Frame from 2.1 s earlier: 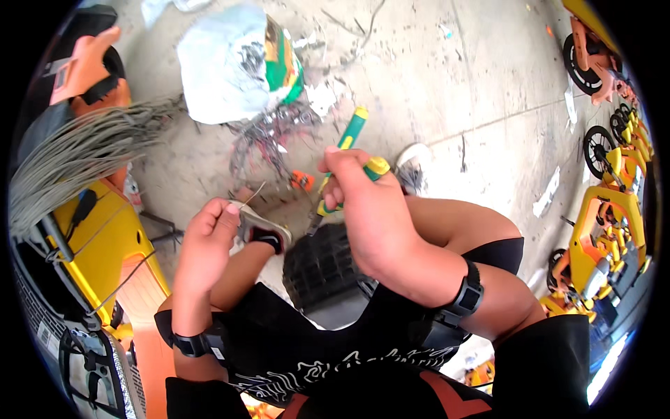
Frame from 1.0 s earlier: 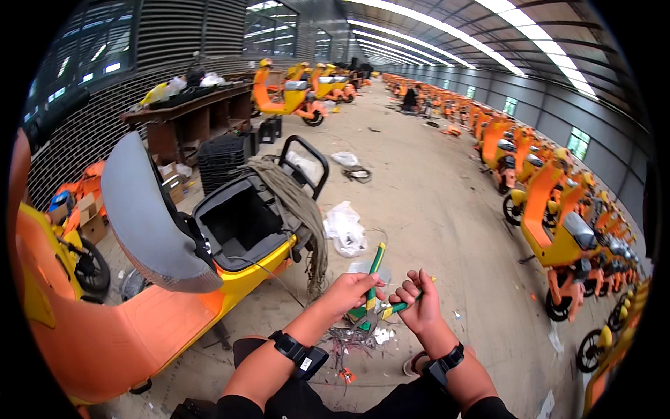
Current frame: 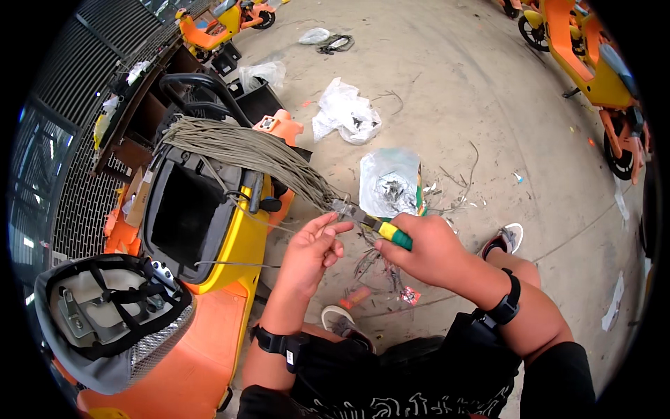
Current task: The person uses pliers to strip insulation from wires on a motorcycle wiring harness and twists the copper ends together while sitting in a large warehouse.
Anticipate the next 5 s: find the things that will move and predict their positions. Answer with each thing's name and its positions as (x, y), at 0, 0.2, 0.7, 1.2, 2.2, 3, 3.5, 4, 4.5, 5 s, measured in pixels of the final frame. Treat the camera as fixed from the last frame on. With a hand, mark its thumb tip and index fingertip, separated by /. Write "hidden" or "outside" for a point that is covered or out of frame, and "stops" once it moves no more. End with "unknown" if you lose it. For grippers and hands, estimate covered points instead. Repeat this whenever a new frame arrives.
pliers with green and yellow handles: (387, 230) (380, 243) (383, 233) (389, 233) (419, 214) (431, 209) (435, 204) (438, 201) (444, 192) (439, 202)
short thin piece of wire: hidden hidden hidden hidden (390, 242) (395, 231) (396, 229) (398, 229) (360, 223) (343, 208)
left hand: (329, 224)/(338, 217) (336, 230)/(350, 227) (354, 240)/(372, 246) (369, 242)/(379, 245) (390, 249)/(398, 265) (384, 246)/(392, 249) (381, 246)/(391, 249) (383, 248)/(392, 251) (350, 229)/(365, 232) (338, 223)/(349, 221)
right hand: (380, 248)/(395, 242) (384, 252)/(398, 263) (399, 236)/(406, 220) (380, 247)/(376, 249) (392, 230)/(409, 224) (412, 211)/(417, 214) (416, 206)/(421, 209) (418, 204)/(423, 206) (427, 193)/(428, 200) (420, 206)/(421, 214)

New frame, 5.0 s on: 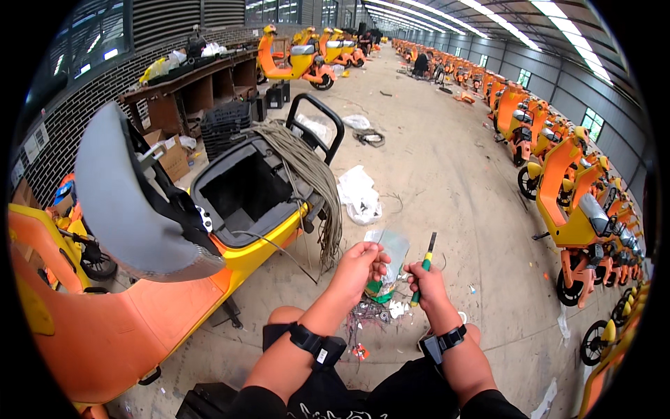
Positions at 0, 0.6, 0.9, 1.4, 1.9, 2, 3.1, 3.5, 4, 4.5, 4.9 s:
pliers with green and yellow handles: (426, 265) (437, 293) (415, 292) (385, 294) (403, 292) (416, 291) (461, 263) (413, 241) (416, 221) (410, 230) (404, 242)
short thin piece of wire: (381, 240) (372, 253) (379, 291) (358, 299) (366, 309) (376, 311) (427, 285) (381, 274) (378, 241) (353, 218) (362, 214)
left hand: (375, 248)/(380, 250) (376, 262)/(379, 262) (367, 274)/(374, 275) (355, 301)/(354, 296) (362, 322)/(355, 326) (370, 322)/(363, 326) (423, 291)/(420, 304) (377, 282)/(382, 290) (371, 244)/(376, 253) (355, 219)/(358, 227) (357, 212)/(362, 216)
right hand: (413, 265)/(412, 270) (418, 296)/(423, 296) (396, 292)/(403, 292) (364, 299)/(371, 294) (383, 299)/(390, 293) (397, 296)/(404, 292) (436, 269)/(451, 267) (391, 258)/(406, 256) (388, 230)/(402, 227) (391, 236)/(397, 241) (392, 248)/(395, 253)

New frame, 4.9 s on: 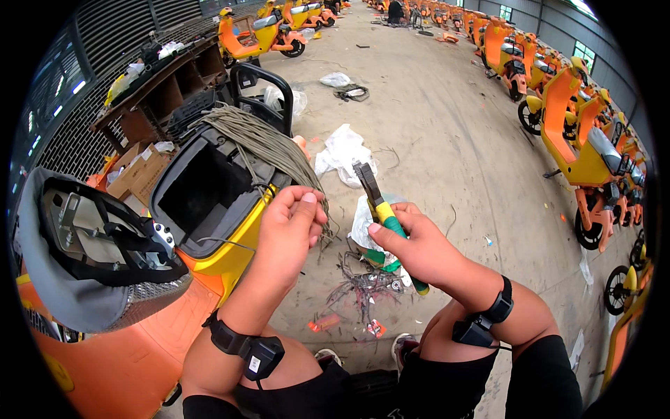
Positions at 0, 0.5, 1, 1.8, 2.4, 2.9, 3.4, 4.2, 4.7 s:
pliers with green and yellow handles: (388, 219) (376, 222) (370, 231) stops
short thin piece of wire: (322, 195) (339, 194) (339, 206) stops
left hand: (315, 194)/(324, 197) (335, 199)/(342, 205) (337, 204)/(341, 210) (336, 206)/(340, 212) stops
right hand: (371, 231)/(380, 233) (369, 234)/(376, 246) (359, 248)/(357, 236) (356, 248)/(357, 233) (353, 245)/(357, 243) (350, 249)/(356, 241) (350, 249)/(356, 244) (352, 246)/(369, 251) (351, 244)/(378, 256)

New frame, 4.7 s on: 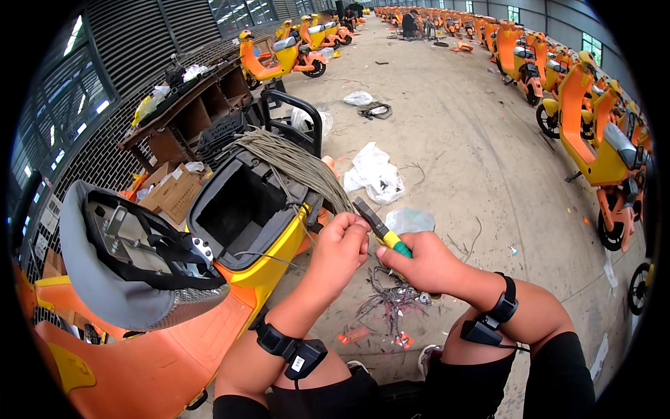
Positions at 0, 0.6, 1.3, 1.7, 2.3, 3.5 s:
right hand: (380, 255)/(405, 266) (384, 253)/(410, 266) (383, 265)/(402, 269) (393, 257)/(412, 267) (392, 260)/(412, 270) (396, 269)/(387, 280)

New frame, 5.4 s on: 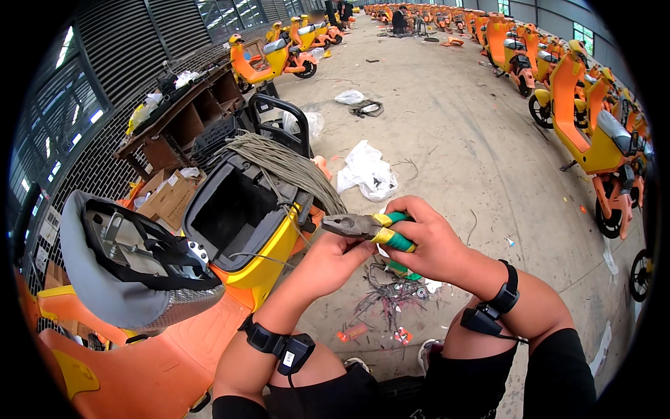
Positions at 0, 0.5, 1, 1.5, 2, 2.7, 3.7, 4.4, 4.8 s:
pliers with green and yellow handles: (384, 229) (379, 235) (397, 237) (415, 214) (412, 205) (408, 195) (404, 213) (413, 210) (420, 201)
short thin piece of wire: hidden hidden (365, 253) (319, 213) (325, 208) (376, 220) (377, 234) (391, 233) (397, 239)
left hand: (372, 247)/(378, 235) (376, 253)/(381, 242) (363, 258)/(358, 262) (310, 220)/(318, 225) (323, 211)/(330, 213) (364, 219)/(374, 225) (378, 240)/(390, 233) (377, 258)/(376, 259) (393, 254)/(386, 246)
right hand: (391, 252)/(389, 237) (390, 261)/(392, 244) (407, 264)/(417, 251) (409, 243)/(411, 239) (398, 233)/(394, 225) (386, 224)/(385, 205) (384, 237)/(379, 231) (393, 218)/(395, 222) (398, 215)/(400, 218)

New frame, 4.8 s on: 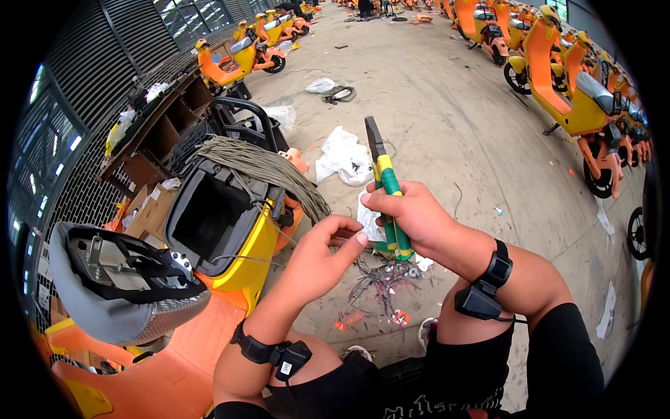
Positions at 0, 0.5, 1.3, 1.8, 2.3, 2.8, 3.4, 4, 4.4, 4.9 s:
pliers with green and yellow handles: (386, 180) (376, 180) (368, 194) (370, 190) (389, 172) (365, 235) (361, 203) (380, 183) (363, 232) (372, 221)
short thin piece of wire: (367, 223) (354, 217) (348, 230) (351, 226) (334, 222) (342, 228) (350, 236) (330, 229) (341, 231) (354, 234)
left hand: (364, 239)/(358, 231) (352, 225)/(359, 230) (343, 230)/(349, 238) (352, 237)/(346, 228) (330, 222)/(336, 232) (332, 234)/(345, 243) (346, 246)/(343, 246) (326, 232)/(327, 237) (330, 236)/(338, 245) (346, 251)/(348, 243)
right hand: (364, 198)/(369, 201) (357, 204)/(357, 199) (351, 227)/(353, 219) (352, 215)/(352, 215) (366, 199)/(364, 184) (369, 249)/(364, 236) (356, 235)/(357, 234) (366, 214)/(367, 207) (367, 246)/(362, 232) (359, 230)/(360, 239)

